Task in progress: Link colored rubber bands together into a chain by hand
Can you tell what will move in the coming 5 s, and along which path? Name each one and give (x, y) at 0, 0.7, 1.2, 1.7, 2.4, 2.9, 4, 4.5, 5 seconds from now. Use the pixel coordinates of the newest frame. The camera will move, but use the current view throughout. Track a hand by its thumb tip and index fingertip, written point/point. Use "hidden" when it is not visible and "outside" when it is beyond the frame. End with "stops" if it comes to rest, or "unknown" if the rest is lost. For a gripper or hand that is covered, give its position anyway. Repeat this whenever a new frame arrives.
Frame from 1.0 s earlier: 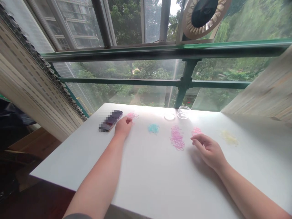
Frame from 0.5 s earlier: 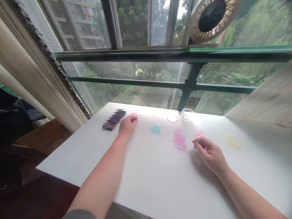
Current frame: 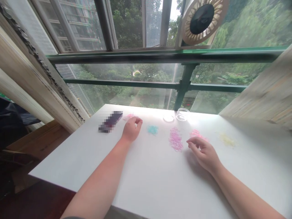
small pink rubber band: (141, 122) (171, 142) (174, 145) stops
left hand: (141, 122)/(142, 122) (169, 143)/(169, 143) (172, 146)/(171, 146) (174, 147)/(173, 148) (174, 149)/(174, 146) (174, 147)/(173, 148) stops
right hand: (190, 143)/(188, 144) (179, 148)/(178, 144) (178, 150)/(177, 146) (178, 149)/(177, 149) (181, 148)/(179, 149) (180, 149)/(179, 148) (180, 149)/(180, 151) (180, 149)/(180, 152) (179, 149)/(177, 148)

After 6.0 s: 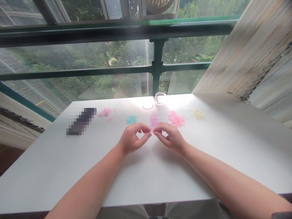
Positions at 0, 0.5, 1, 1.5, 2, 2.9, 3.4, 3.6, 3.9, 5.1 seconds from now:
small pink rubber band: (152, 132) (152, 133) (152, 133) (153, 132) (179, 118) (179, 118) hidden hidden hidden hidden
left hand: (149, 134)/(150, 132) (149, 133)/(150, 135) (150, 134)/(151, 135) (150, 133)/(150, 134) (141, 128)/(141, 128) (140, 127)/(139, 128) (139, 127)/(139, 128) (139, 127)/(139, 128) (135, 124)/(135, 124) (108, 122)/(109, 122)
right hand: (156, 133)/(155, 135) (156, 134)/(155, 134) (156, 135)/(154, 135) (158, 133)/(156, 134) (182, 119)/(179, 120) (182, 120)/(178, 120) (186, 118)/(178, 117) (187, 118)/(178, 116) (188, 117)/(179, 110) (171, 128)/(168, 125)

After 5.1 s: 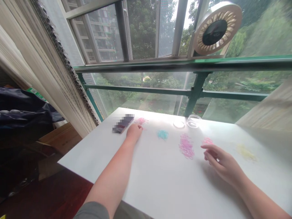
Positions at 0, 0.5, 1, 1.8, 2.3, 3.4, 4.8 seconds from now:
small pink rubber band: hidden hidden (147, 125) (161, 132) (181, 148) (181, 150) (182, 151)
left hand: (141, 129)/(142, 129) (142, 126)/(142, 127) (146, 126)/(147, 125) (161, 132)/(161, 132) (178, 148)/(177, 148) (179, 149)/(179, 151) (178, 150)/(178, 152)
right hand: (205, 154)/(201, 150) (205, 154)/(202, 150) (205, 155)/(201, 152) (201, 156)/(197, 154) (185, 154)/(182, 151) (184, 154)/(182, 154) (187, 154)/(184, 155)

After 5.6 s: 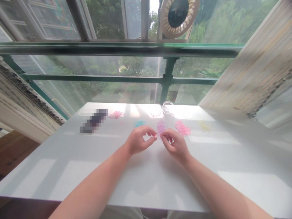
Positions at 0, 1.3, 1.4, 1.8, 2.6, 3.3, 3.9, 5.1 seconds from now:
small pink rubber band: (159, 136) (159, 138) (159, 139) (159, 138) (171, 130) (186, 127) (185, 127) hidden
left hand: (155, 138)/(156, 136) (155, 139)/(155, 140) (156, 139)/(155, 140) (156, 139)/(155, 141) (146, 133)/(146, 134) (139, 127)/(138, 127) (140, 128)/(139, 128) (121, 124)/(120, 122)
right hand: (163, 137)/(161, 138) (163, 140)/(162, 141) (164, 140)/(162, 141) (164, 139)/(162, 140) (175, 132)/(172, 134) (189, 128)/(186, 129) (188, 128)/(185, 129) (189, 130)/(185, 129)

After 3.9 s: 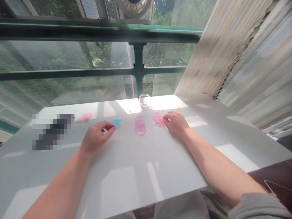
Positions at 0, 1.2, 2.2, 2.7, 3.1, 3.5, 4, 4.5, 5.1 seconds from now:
small pink rubber band: hidden hidden (104, 122) (119, 125) (140, 138) (141, 138) (141, 138) (140, 140) (140, 142)
left hand: (114, 129)/(114, 129) (94, 128)/(93, 126) (102, 124)/(104, 124) (117, 126)/(118, 126) (139, 137)/(139, 138) (138, 139)/(139, 140) (139, 144)/(138, 140) (136, 142)/(137, 142) (136, 143)/(136, 144)
right hand: (166, 119)/(163, 121) (166, 121)/(162, 120) (162, 124)/(160, 125) (156, 128)/(153, 128) (144, 138)/(140, 137) (145, 140)/(143, 139) (146, 140)/(143, 141) (145, 141)/(143, 141) (146, 141)/(144, 144)

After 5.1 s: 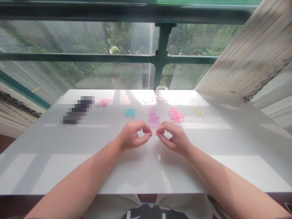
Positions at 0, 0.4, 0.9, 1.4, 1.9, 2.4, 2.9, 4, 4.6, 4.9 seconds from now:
small pink rubber band: (154, 133) (154, 134) (154, 135) (154, 135) (154, 135) (155, 134) (180, 115) (181, 115) hidden hidden
left hand: (149, 134)/(150, 135) (150, 135)/(151, 135) (149, 135)/(150, 136) (150, 135)/(151, 136) (151, 135)/(151, 136) (151, 135)/(151, 135) (145, 131)/(146, 133) (143, 129)/(144, 130) (142, 127)/(142, 129) (131, 118)/(132, 119)
right hand: (160, 134)/(158, 136) (159, 135)/(158, 137) (160, 135)/(158, 137) (160, 136)/(159, 138) (160, 135)/(159, 138) (161, 135)/(160, 136) (183, 117)/(181, 118) (184, 116)/(179, 115) (180, 116)/(176, 114) (165, 129)/(164, 133)

